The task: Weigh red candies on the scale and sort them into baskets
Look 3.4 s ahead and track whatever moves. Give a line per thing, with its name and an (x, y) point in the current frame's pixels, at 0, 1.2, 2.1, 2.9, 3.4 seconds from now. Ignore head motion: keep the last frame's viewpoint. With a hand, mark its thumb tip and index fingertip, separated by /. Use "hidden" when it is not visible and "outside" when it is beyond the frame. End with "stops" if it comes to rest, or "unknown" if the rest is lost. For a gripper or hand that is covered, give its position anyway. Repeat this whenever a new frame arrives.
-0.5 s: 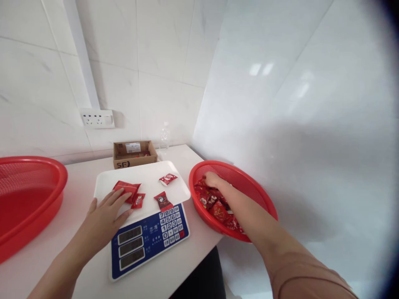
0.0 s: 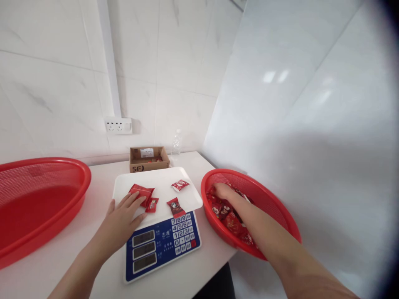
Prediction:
large red candy packet: (142, 194) (143, 195) (155, 183) stops
dark red printed candy: (176, 207) (176, 207) (185, 200) (139, 169) hidden
small orange-red candy: hidden (182, 201) hidden (133, 156) hidden
left hand: (141, 211)/(145, 198) (136, 198)/(139, 189) (192, 210)/(189, 184) (141, 159)/(135, 157) (93, 179)/(93, 169)
right hand: (213, 191)/(213, 191) (223, 240)/(220, 223) (224, 239)/(217, 225) stops

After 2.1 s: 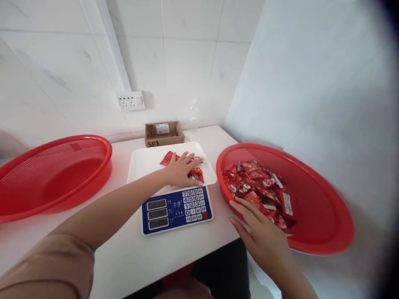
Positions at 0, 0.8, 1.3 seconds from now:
dark red printed candy: (196, 174) (146, 142) hidden
left hand: (202, 185)/(202, 159) (147, 133)/(142, 131) (106, 152)/(107, 144)

